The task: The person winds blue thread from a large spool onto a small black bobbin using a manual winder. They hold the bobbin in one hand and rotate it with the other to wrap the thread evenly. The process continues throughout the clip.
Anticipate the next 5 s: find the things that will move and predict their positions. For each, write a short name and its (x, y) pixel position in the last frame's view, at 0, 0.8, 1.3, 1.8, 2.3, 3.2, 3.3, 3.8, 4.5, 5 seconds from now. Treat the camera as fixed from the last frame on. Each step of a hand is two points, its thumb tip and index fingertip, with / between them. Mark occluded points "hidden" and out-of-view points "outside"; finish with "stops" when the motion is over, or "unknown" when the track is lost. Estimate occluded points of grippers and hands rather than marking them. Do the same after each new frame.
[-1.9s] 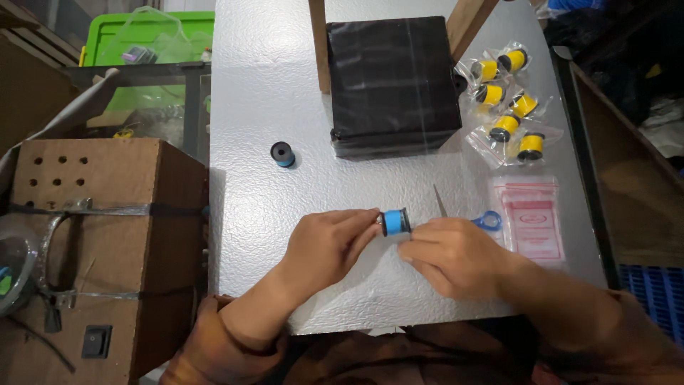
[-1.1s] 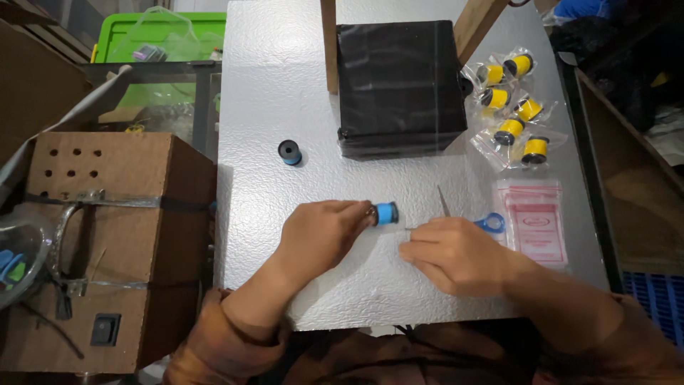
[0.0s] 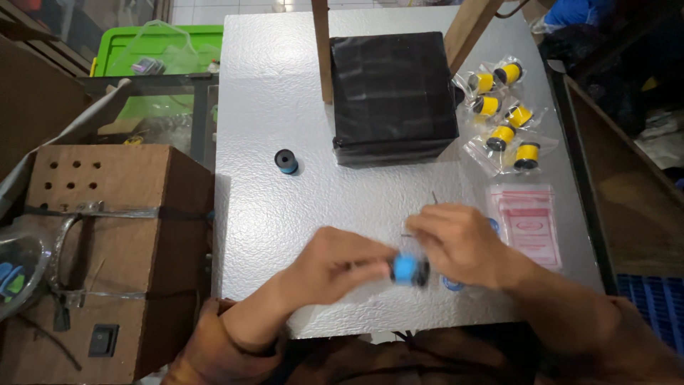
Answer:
small black bobbin with blue thread: (407, 269) (407, 264) (392, 233) (378, 226) (406, 280) (392, 226) (387, 232) (406, 276) (382, 224) (398, 257)
left hand: (393, 274)/(402, 256) (392, 269)/(401, 253) (375, 239)/(382, 222) (361, 235)/(364, 227) (394, 278)/(403, 267) (377, 236)/(380, 219) (367, 240)/(375, 230) (394, 275)/(398, 268) (366, 235)/(370, 224) (382, 260)/(388, 252)
right hand: (415, 229)/(407, 236) (417, 229)/(404, 233) (401, 251)/(401, 263) (409, 254)/(399, 262) (417, 228)/(408, 235) (399, 260)/(404, 267) (405, 256)/(408, 271) (416, 232)/(405, 238) (399, 262)/(407, 275) (412, 238)/(407, 249)

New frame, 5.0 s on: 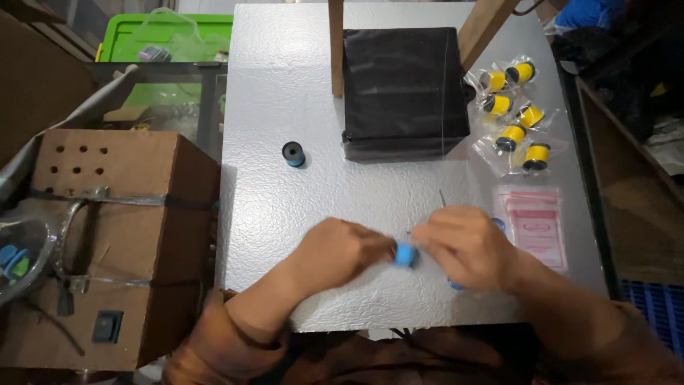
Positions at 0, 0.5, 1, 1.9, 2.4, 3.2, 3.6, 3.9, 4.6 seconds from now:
small black bobbin with blue thread: (404, 255) (412, 267) (414, 268) (408, 246) (394, 216) (400, 220) (405, 228) (417, 275) (402, 230)
left hand: (389, 257)/(394, 249) (399, 267)/(404, 260) (399, 267)/(407, 257) (390, 251)/(398, 238) (380, 225)/(384, 211) (384, 230)/(389, 216) (387, 236)/(392, 221) (400, 270)/(407, 260) (386, 238)/(389, 224)
right hand: (420, 236)/(414, 247) (427, 222)/(417, 231) (426, 226)/(425, 237) (413, 244)/(413, 251) (411, 252)/(410, 266) (410, 251)/(416, 260) (405, 249)/(411, 262) (416, 240)/(412, 245) (404, 245)/(410, 252)

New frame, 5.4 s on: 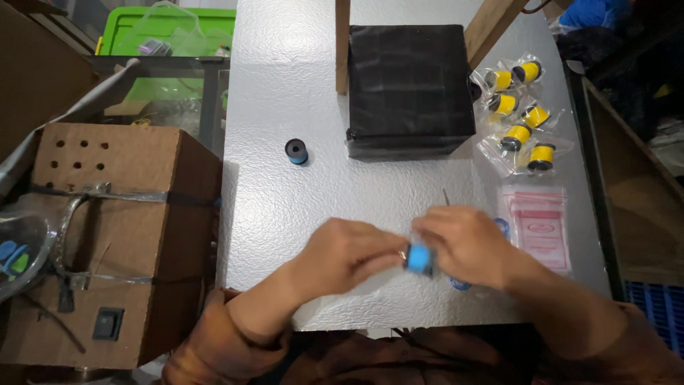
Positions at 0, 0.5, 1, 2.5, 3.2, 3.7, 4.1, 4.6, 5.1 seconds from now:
small black bobbin with blue thread: (419, 258) (401, 220) (394, 223) (402, 222) (418, 265) (397, 216) (403, 222) (393, 221) (407, 265)
left hand: (404, 262)/(411, 249) (385, 228)/(388, 213) (377, 228)/(385, 217) (387, 230)/(392, 215) (404, 268)/(413, 253) (380, 225)/(384, 209) (386, 232)/(392, 213) (375, 229)/(383, 219) (391, 264)/(399, 260)
right hand: (422, 234)/(416, 240) (407, 254)/(416, 266) (409, 261)/(412, 272) (412, 250)/(414, 263) (421, 230)/(410, 235) (409, 251)/(411, 264) (413, 252)/(416, 265) (411, 265)/(406, 274) (428, 236)/(424, 248)

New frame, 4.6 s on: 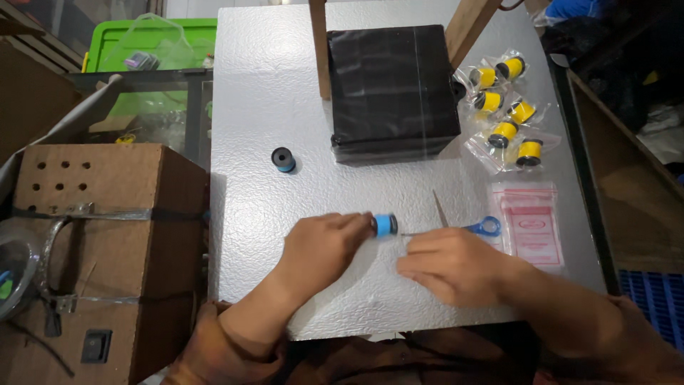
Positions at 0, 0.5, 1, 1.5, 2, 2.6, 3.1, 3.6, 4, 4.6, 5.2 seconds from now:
small black bobbin with blue thread: (384, 225) (399, 268) (413, 276) (389, 226) (389, 235) (389, 250) (384, 239) (377, 221) (390, 253) (390, 255) (397, 265)
left hand: (367, 233)/(374, 222) (384, 268)/(392, 263) (398, 277)/(407, 264) (373, 237)/(376, 221) (369, 240)/(379, 226) (372, 254)/(383, 243) (368, 244)/(378, 232) (359, 227)/(369, 216) (372, 252)/(383, 239) (363, 254)/(377, 256) (381, 271)/(392, 251)
right hand: (403, 268)/(399, 277) (419, 238)/(416, 250) (416, 229)/(411, 239) (404, 265)/(404, 272) (415, 250)/(406, 260) (411, 230)/(402, 236) (405, 252)/(409, 262) (397, 264)/(405, 272) (404, 241)/(410, 250) (409, 268)/(402, 274) (414, 245)/(414, 243)

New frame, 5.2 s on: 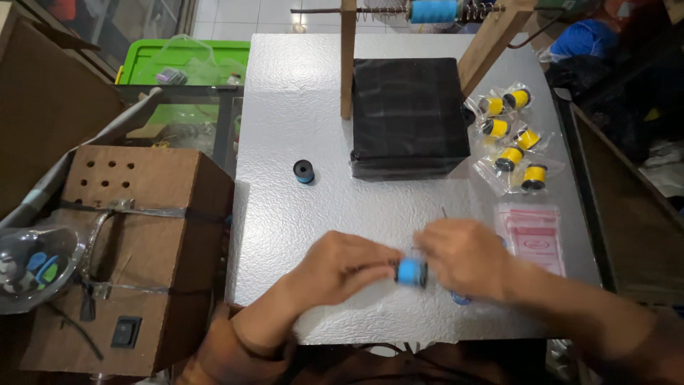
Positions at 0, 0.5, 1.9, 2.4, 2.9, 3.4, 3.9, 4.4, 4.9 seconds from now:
small black bobbin with blue thread: (410, 272) (399, 254) (399, 257) (403, 264) (402, 263) (401, 253) (395, 251) (399, 254) (402, 263)
left hand: (395, 277)/(405, 259) (384, 255)/(393, 239) (384, 258)/(391, 244) (388, 265)/(395, 249) (386, 264)/(395, 251) (384, 256)/(393, 240) (380, 254)/(389, 237) (382, 256)/(389, 241) (386, 265)/(395, 249)
right hand: (424, 257)/(424, 255) (401, 277)/(421, 281) (410, 309)/(417, 320) (422, 317)/(405, 299) (413, 299)/(418, 309) (398, 293)/(392, 291) (408, 300)/(399, 293) (409, 310)/(414, 318) (417, 319)/(404, 314)

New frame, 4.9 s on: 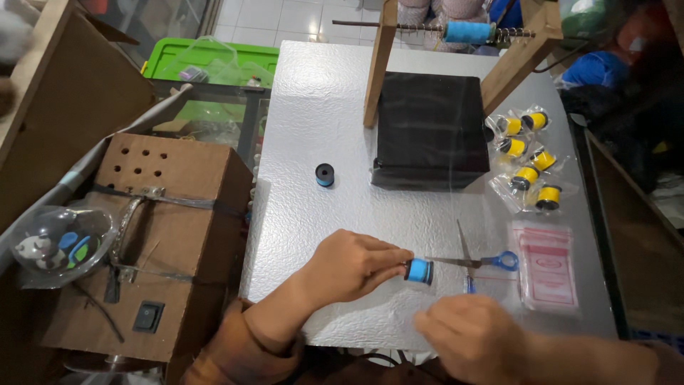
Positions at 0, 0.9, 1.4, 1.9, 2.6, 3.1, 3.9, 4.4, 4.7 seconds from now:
small black bobbin with blue thread: (419, 271) (417, 258) (420, 257) (414, 244) (437, 293) (430, 274) (422, 254) (409, 245) (418, 241)
left hand: (403, 272)/(412, 257) (400, 261)/(408, 246) (402, 260)/(409, 244) (398, 250)/(403, 232) (420, 292)/(431, 276) (413, 274)/(423, 260) (403, 257)/(410, 241) (390, 257)/(398, 251) (400, 248)/(405, 233)
right hand: (432, 327)/(418, 322) (420, 307)/(410, 297) (414, 301)/(415, 306) (419, 307)/(422, 310) (453, 250)/(449, 263) (444, 283)/(448, 283) (430, 275)/(442, 286) (434, 277)/(426, 277) (433, 283)/(424, 284)

